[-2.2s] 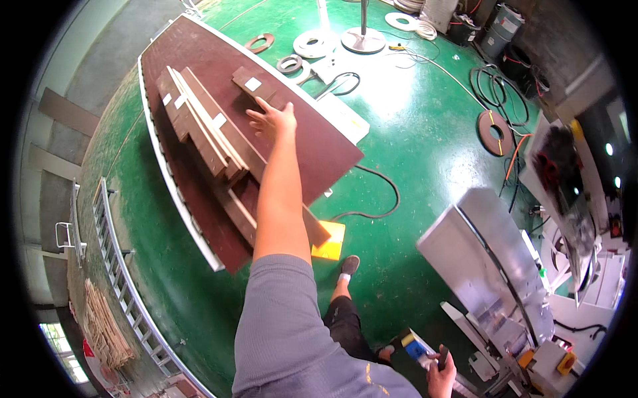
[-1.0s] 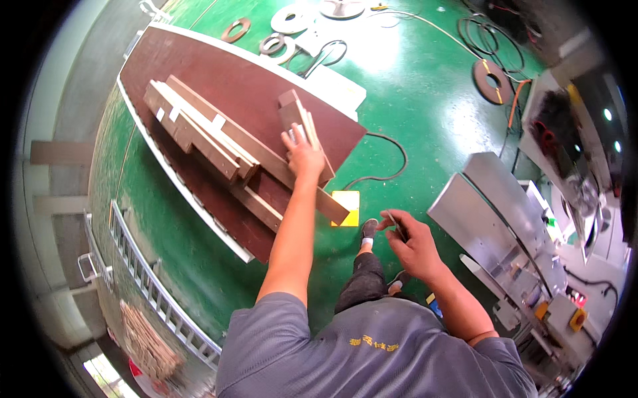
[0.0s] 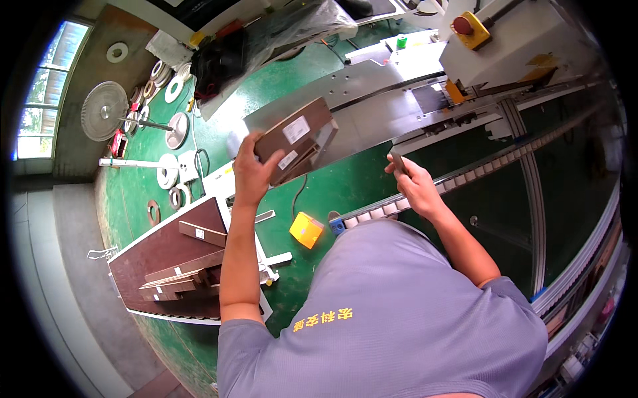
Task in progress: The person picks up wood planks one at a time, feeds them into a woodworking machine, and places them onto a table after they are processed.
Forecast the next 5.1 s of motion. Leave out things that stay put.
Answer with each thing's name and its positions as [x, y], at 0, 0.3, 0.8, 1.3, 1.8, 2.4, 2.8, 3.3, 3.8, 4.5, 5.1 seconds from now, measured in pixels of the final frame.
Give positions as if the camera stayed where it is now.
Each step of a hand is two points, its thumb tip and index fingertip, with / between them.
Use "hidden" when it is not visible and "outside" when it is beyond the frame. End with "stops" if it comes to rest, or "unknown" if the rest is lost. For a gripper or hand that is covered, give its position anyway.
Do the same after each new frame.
short brown plank with white label: [294, 132] [381, 128] [389, 125] [396, 135] [426, 136] [451, 110] [488, 108] hidden hidden hidden hidden
short brown plank with white label: [296, 162] [296, 162] [296, 162] [296, 162] [296, 162] [296, 162] [296, 162] [293, 151] [354, 121] [406, 117] [408, 119]
small flat dark scraper: [398, 162] [393, 131] [397, 133] [402, 135] [460, 158] [466, 140] [477, 140] [489, 140] [409, 126] stops
left hand: [283, 156]/[264, 134] [368, 130]/[373, 111] [383, 126]/[382, 115] [394, 138]/[394, 126] [420, 160]/[402, 133] [451, 142]/[440, 116] [488, 126]/[482, 108] [294, 165]/[274, 138] [345, 125]/[339, 103] [389, 123]/[394, 105] [395, 126]/[400, 111]
right hand: [396, 173]/[389, 162] [392, 129]/[387, 99] [395, 136]/[388, 106] [401, 140]/[394, 109] [445, 161]/[463, 145] [450, 142]/[464, 134] [484, 127]/[493, 122] [482, 149]/[482, 137] [413, 137]/[403, 108] [405, 127]/[399, 100] [412, 139]/[406, 108]

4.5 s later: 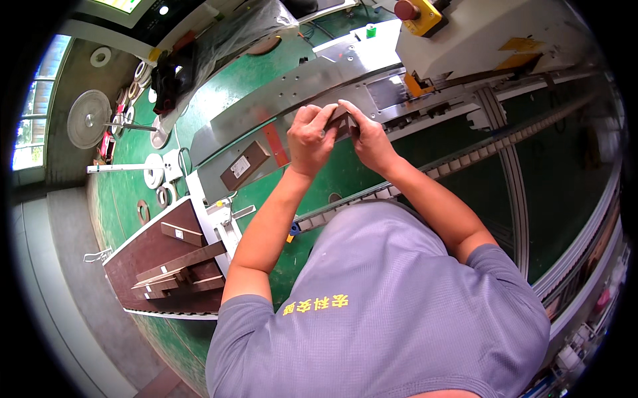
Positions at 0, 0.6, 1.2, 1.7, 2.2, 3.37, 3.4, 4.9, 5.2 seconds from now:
short brown plank with white label: [338, 121] [340, 123] [342, 118] [368, 122] [380, 116] [451, 93] [458, 96] hidden hidden
short brown plank with white label: [243, 165] [243, 165] [243, 165] [243, 165] [243, 165] [243, 165] [243, 165] [330, 191] [357, 200]
small flat dark scraper: [353, 127] [356, 128] [357, 116] [391, 122] [409, 134] hidden hidden [354, 186] [371, 178]
left hand: [333, 125]/[336, 106] [340, 128]/[342, 112] [336, 122]/[329, 100] [349, 138]/[345, 120] [382, 136]/[359, 115] [461, 123]/[455, 113] [470, 123]/[465, 112] [344, 189]/[324, 185] [366, 196]/[347, 191]
right hand: [354, 126]/[344, 99] [363, 138]/[352, 107] [353, 123]/[354, 105] [383, 138]/[385, 108] [383, 143]/[406, 135] [446, 104]/[452, 99] [457, 105]/[461, 99] [359, 197]/[332, 171] [371, 200]/[342, 175]

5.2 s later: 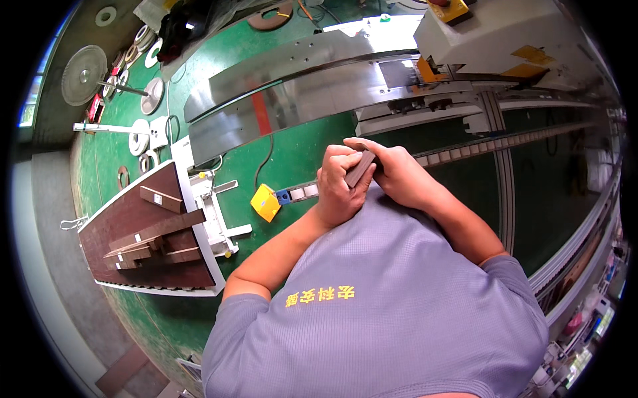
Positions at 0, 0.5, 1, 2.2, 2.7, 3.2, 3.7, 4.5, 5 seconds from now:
short brown plank with white label: [360, 169] [367, 175] [323, 106] [395, 84] [454, 90] hidden hidden hidden hidden
medium brown plank with white label: [161, 199] [161, 199] [161, 199] [161, 199] [161, 199] [161, 199] [161, 199] [208, 98] [285, 98]
small flat dark scraper: [376, 149] [399, 143] [418, 139] [455, 148] [478, 160] [447, 149] [345, 160] [331, 113] [310, 106]
left hand: [371, 165]/[354, 155] [380, 169]/[364, 158] [307, 119]/[291, 107] [402, 107]/[388, 94] [459, 100]/[451, 89] [304, 128]/[314, 127] [191, 197]/[184, 214] [190, 121]/[177, 77] [290, 106]/[279, 88]
right hand: [374, 171]/[349, 140] [384, 174]/[360, 138] [418, 156]/[411, 124] [452, 159]/[450, 134] [476, 171]/[476, 149] [444, 163]/[439, 137] [348, 175]/[332, 147] [328, 131]/[313, 95] [306, 116]/[297, 64]

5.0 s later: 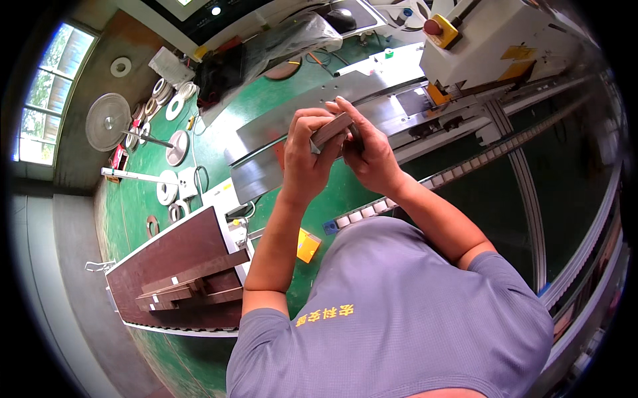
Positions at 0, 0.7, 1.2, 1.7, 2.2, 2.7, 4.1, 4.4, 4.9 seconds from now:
medium brown plank with white label: [332, 130] [358, 150] [372, 160] [410, 156] [423, 135] [463, 132] hidden hidden hidden
long brown plank with white label: [189, 274] [189, 274] [189, 274] [189, 274] [189, 274] [189, 274] [197, 265] [189, 272] [179, 315]
small flat dark scraper: [355, 134] [381, 155] [388, 157] [464, 188] [453, 187] hidden [323, 195] [273, 227] [195, 306]
left hand: [341, 135]/[332, 119] [367, 149]/[359, 137] [375, 157]/[372, 144] [393, 168]/[366, 142] [424, 151]/[400, 127] [460, 138]/[439, 117] [260, 235]/[258, 239] [251, 255]/[249, 256] [185, 351]/[169, 360]
right hand: [351, 144]/[342, 99] [377, 159]/[369, 122] [384, 162]/[377, 121] [445, 188]/[463, 168] [438, 189]/[453, 180] [471, 174]/[484, 169] [322, 203]/[319, 200] [275, 233]/[266, 224] [207, 306]/[164, 311]

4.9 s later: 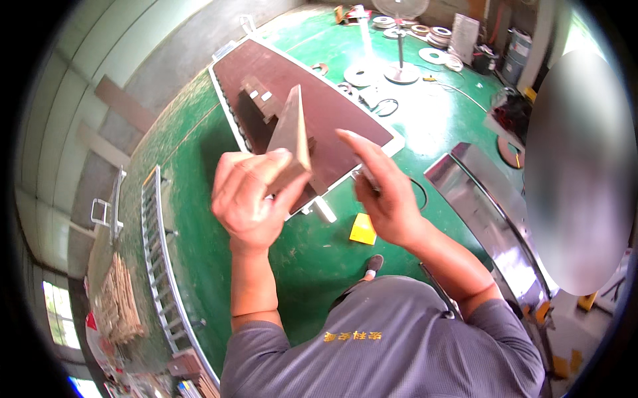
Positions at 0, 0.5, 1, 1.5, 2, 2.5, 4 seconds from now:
long brown plank with white label: [290, 137] [353, 164] [423, 204] [446, 300] [425, 366] [437, 392] [507, 356]
small flat dark scraper: [368, 176] [413, 199] [496, 247] [438, 360] outside outside [489, 356]
left hand: [293, 171]/[279, 154] [417, 204]/[407, 195] [430, 265]/[439, 211] [367, 154]/[381, 160] [460, 248]/[464, 260] [445, 371]/[435, 372] [504, 339]/[517, 315]
right hand: [364, 187]/[351, 139] [386, 201]/[399, 146] [456, 268]/[476, 226] outside outside outside [481, 356]/[501, 352]

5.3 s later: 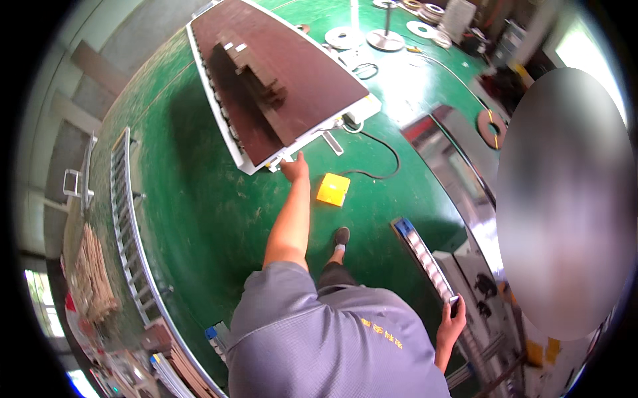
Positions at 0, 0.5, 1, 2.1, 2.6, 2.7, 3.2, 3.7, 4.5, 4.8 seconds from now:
long brown plank with white label: [249, 111] [250, 116] [207, 143] [347, 167] [377, 198] [371, 220] [408, 313] [427, 365] [480, 324] [489, 318]
small flat dark scraper: [454, 306] [420, 235] [344, 160] [391, 168] hidden hidden hidden hidden [464, 312] [466, 315]
left hand: [299, 153]/[281, 159] [294, 171]/[281, 175] [230, 216]/[214, 200] [396, 198]/[390, 183] [266, 131]/[281, 133] [279, 133]/[295, 133] [411, 220]/[419, 232] [443, 322]/[429, 331] [475, 300]/[490, 275] [473, 307]/[489, 282]
right hand: [446, 307]/[457, 296] [412, 240]/[418, 222] [343, 174]/[333, 159] [371, 190]/[376, 131] [514, 352]/[522, 307] [505, 372]/[512, 335] outside outside [456, 311]/[478, 308] [459, 313]/[481, 309]

